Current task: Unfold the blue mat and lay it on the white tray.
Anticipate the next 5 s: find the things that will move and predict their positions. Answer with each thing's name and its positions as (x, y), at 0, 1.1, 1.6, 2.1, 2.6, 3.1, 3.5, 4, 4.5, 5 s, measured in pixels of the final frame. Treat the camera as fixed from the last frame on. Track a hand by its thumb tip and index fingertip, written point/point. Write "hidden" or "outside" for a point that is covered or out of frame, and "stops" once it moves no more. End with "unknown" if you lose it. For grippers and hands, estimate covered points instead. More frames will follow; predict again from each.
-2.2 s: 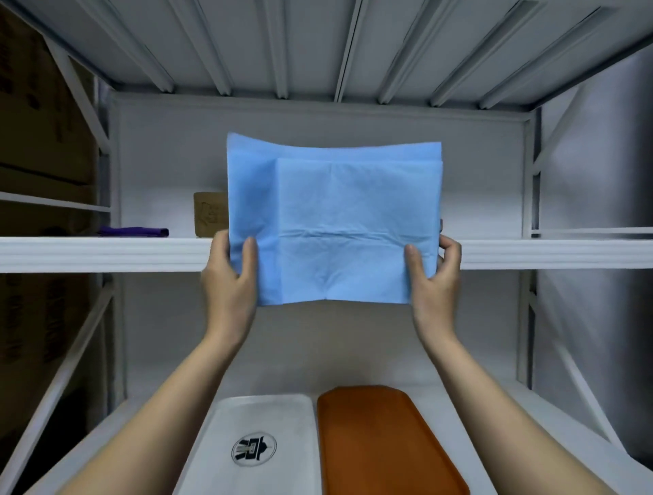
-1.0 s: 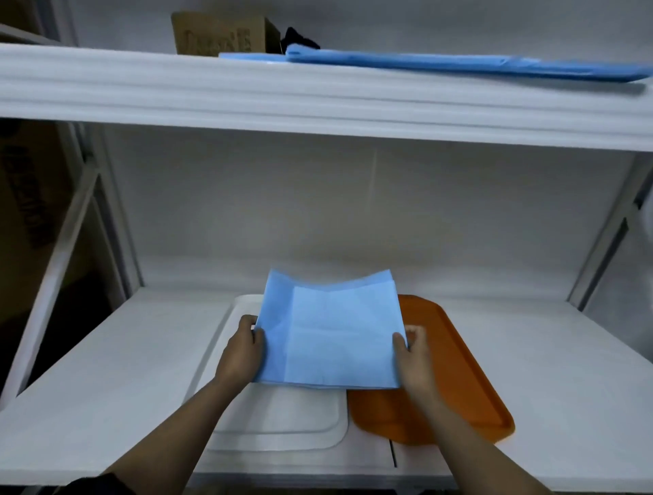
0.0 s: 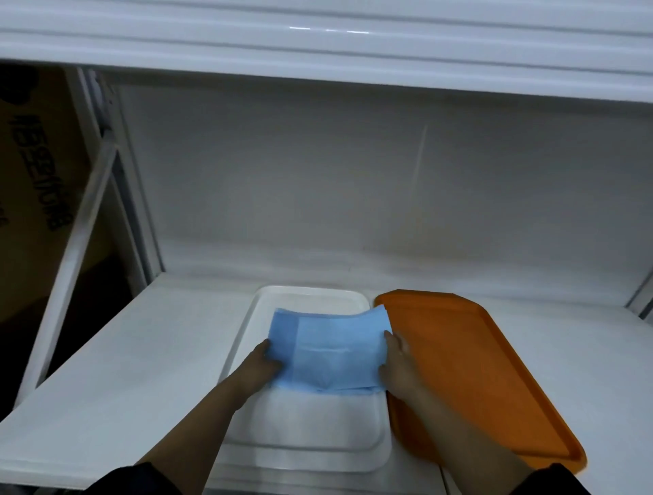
blue and white mat: (329, 352) (336, 352) (334, 352) (395, 346) (406, 359) (430, 366) (434, 368) (436, 368) (422, 363) (423, 357)
left hand: (285, 363)/(283, 342) (286, 368)/(274, 374) (341, 298)/(350, 292) (468, 367)/(443, 307) (502, 425)/(525, 383) (505, 430)/(496, 392) (506, 422)/(493, 385) (435, 391)/(421, 350) (404, 394)/(396, 358) (395, 387)/(393, 354)
right hand: (385, 364)/(387, 329) (305, 397)/(305, 375) (355, 298)/(355, 312) (489, 304)/(482, 290) (535, 355)/(526, 342) (566, 370)/(572, 356) (566, 386)/(582, 368) (451, 368)/(464, 344) (415, 388)/(423, 364) (432, 366)/(424, 346)

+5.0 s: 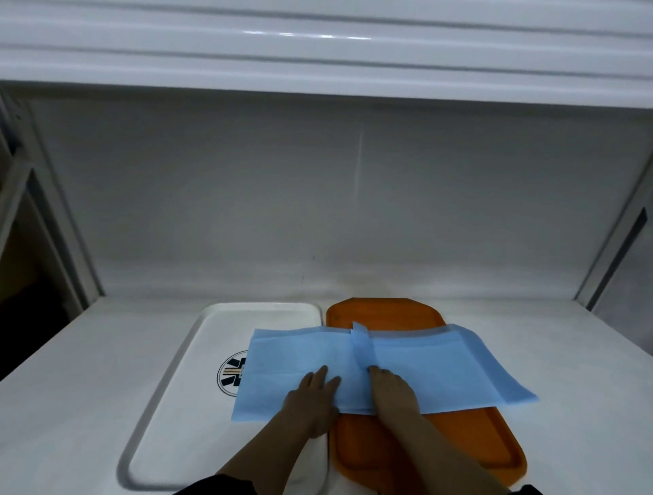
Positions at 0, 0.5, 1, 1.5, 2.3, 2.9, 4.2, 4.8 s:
blue and white mat: (367, 369) (366, 376) (352, 381) (295, 377) (285, 376) (290, 378) (302, 372) (302, 371)
left hand: (337, 405)/(338, 369) (354, 389)/(335, 334) (253, 300)/(250, 274) (96, 329)/(102, 315) (105, 383)/(63, 371) (202, 366)/(170, 338) (319, 402)/(320, 354) (311, 415)/(325, 359)
right hand: (376, 379)/(371, 358) (369, 320)/(365, 342) (249, 291)/(254, 275) (175, 385)/(197, 332) (164, 426)/(191, 381) (245, 399)/(270, 356) (324, 336)/(335, 320) (333, 333)/(339, 324)

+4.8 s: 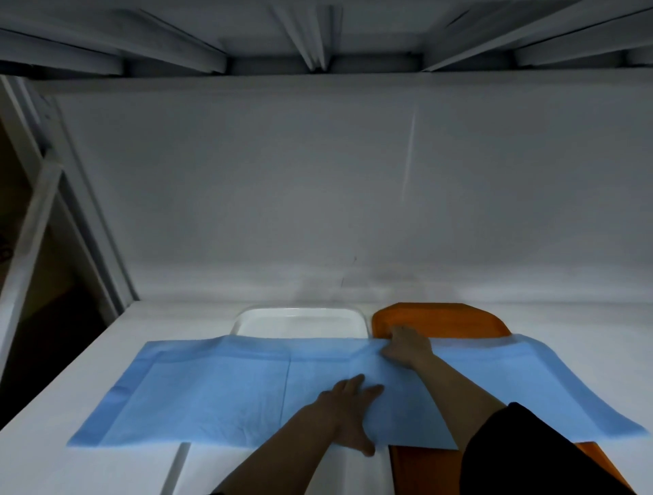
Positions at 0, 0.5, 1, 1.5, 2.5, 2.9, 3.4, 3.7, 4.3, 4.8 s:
blue and white mat: (352, 390) (371, 380) (375, 373) (397, 386) (410, 494) outside outside outside (374, 477) (377, 445)
left hand: (369, 446)/(380, 378) (403, 433)/(404, 380) (416, 422)/(408, 373) (362, 358)/(362, 295) outside outside outside (356, 494)/outside (305, 434)/(308, 414) (297, 323)/(306, 328)
right hand: (384, 346)/(389, 334) (417, 321)/(409, 317) (419, 311)/(420, 312) (436, 333)/(439, 333) outside outside outside (452, 489)/outside (435, 433)/(430, 426) (451, 319)/(441, 328)

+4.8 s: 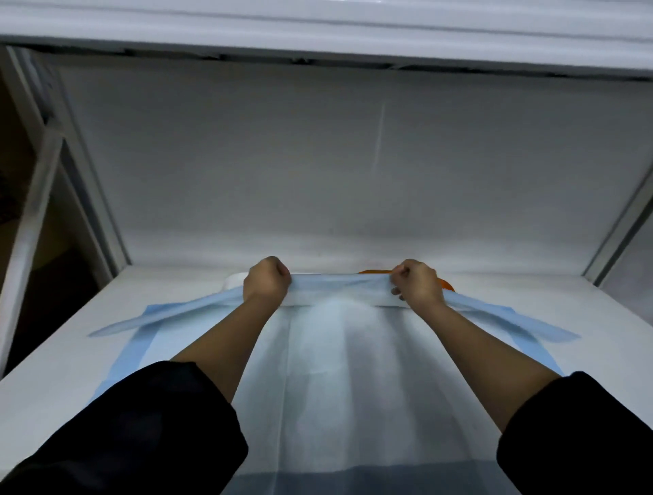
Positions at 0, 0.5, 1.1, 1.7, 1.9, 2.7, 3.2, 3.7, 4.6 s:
blue and white mat: (339, 362) (336, 320) (328, 320) (337, 346) (341, 353) (349, 375) (350, 379) (366, 388) (386, 386)
left hand: (279, 272)/(286, 276) (313, 276)/(304, 236) (295, 330)/(285, 314) (306, 374)/(294, 348) (327, 405)/(319, 366) outside/(341, 437) (337, 488)/(346, 462) (402, 460)/(373, 412) (382, 417)/(380, 433)
right hand: (401, 272)/(393, 278) (361, 266)/(367, 234) (340, 320)/(351, 304) (346, 366)/(361, 347) (345, 388)/(358, 362) outside/(343, 436) (369, 492)/(357, 451) (428, 370)/(418, 355) (453, 394)/(466, 411)

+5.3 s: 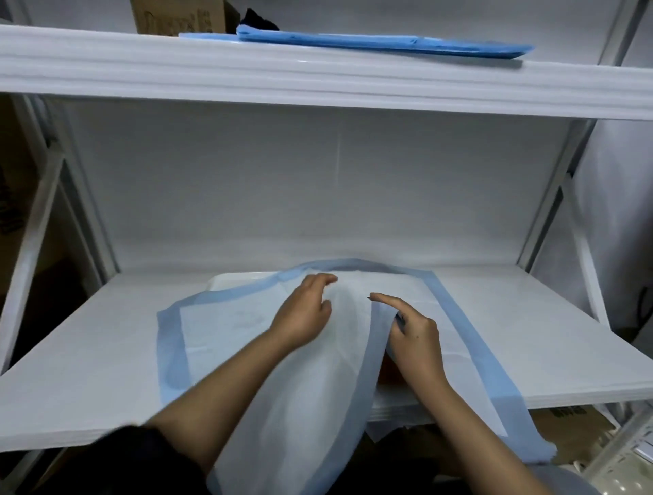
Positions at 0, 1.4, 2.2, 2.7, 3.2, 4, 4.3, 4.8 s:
blue and white mat: (342, 332) (331, 305) (318, 315) (332, 328) (303, 330) (302, 331) (303, 330) (308, 328)
left hand: (326, 297)/(336, 277) (291, 214)/(280, 220) (345, 219)/(327, 221) (286, 231)/(269, 240) (270, 228)/(256, 226) (199, 217)/(196, 230) (166, 217)/(167, 228) (166, 200)/(164, 197)
right hand: (390, 319)/(369, 295) (460, 206)/(447, 210) (380, 221)/(378, 226) (361, 233)/(367, 237) (323, 236)/(332, 244) stops

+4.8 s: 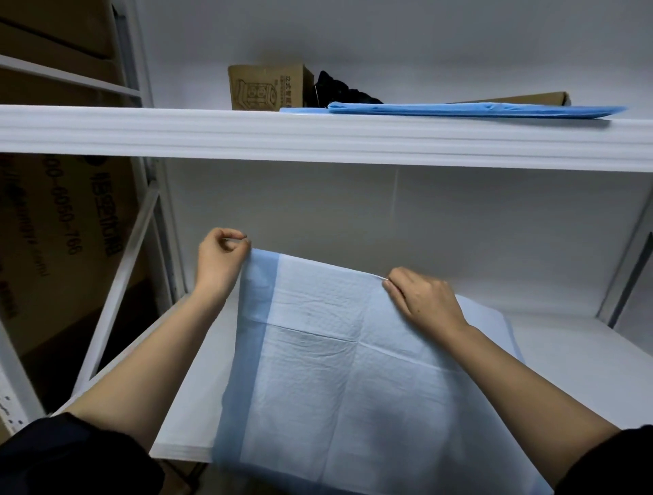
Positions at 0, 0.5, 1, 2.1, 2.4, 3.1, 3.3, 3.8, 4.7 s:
blue and white mat: (367, 373) (372, 375) (382, 382) (365, 342) (363, 349) (366, 349) (364, 362) (368, 368) (365, 367)
left hand: (246, 239)/(245, 236) (341, 272)/(336, 275) (320, 273)/(317, 276) (306, 303)/(309, 287) (317, 320)/(311, 296) (342, 343)/(336, 331) (331, 359)/(322, 345) (288, 397)/(280, 383) (272, 410)/(278, 382)
right hand: (389, 278)/(398, 288) (380, 280)/(390, 278) (478, 312)/(481, 317) (419, 304)/(413, 288) (406, 320)/(408, 301) (392, 342)/(403, 336) (394, 361)/(405, 358) (323, 415)/(330, 377) (312, 389)/(322, 401)

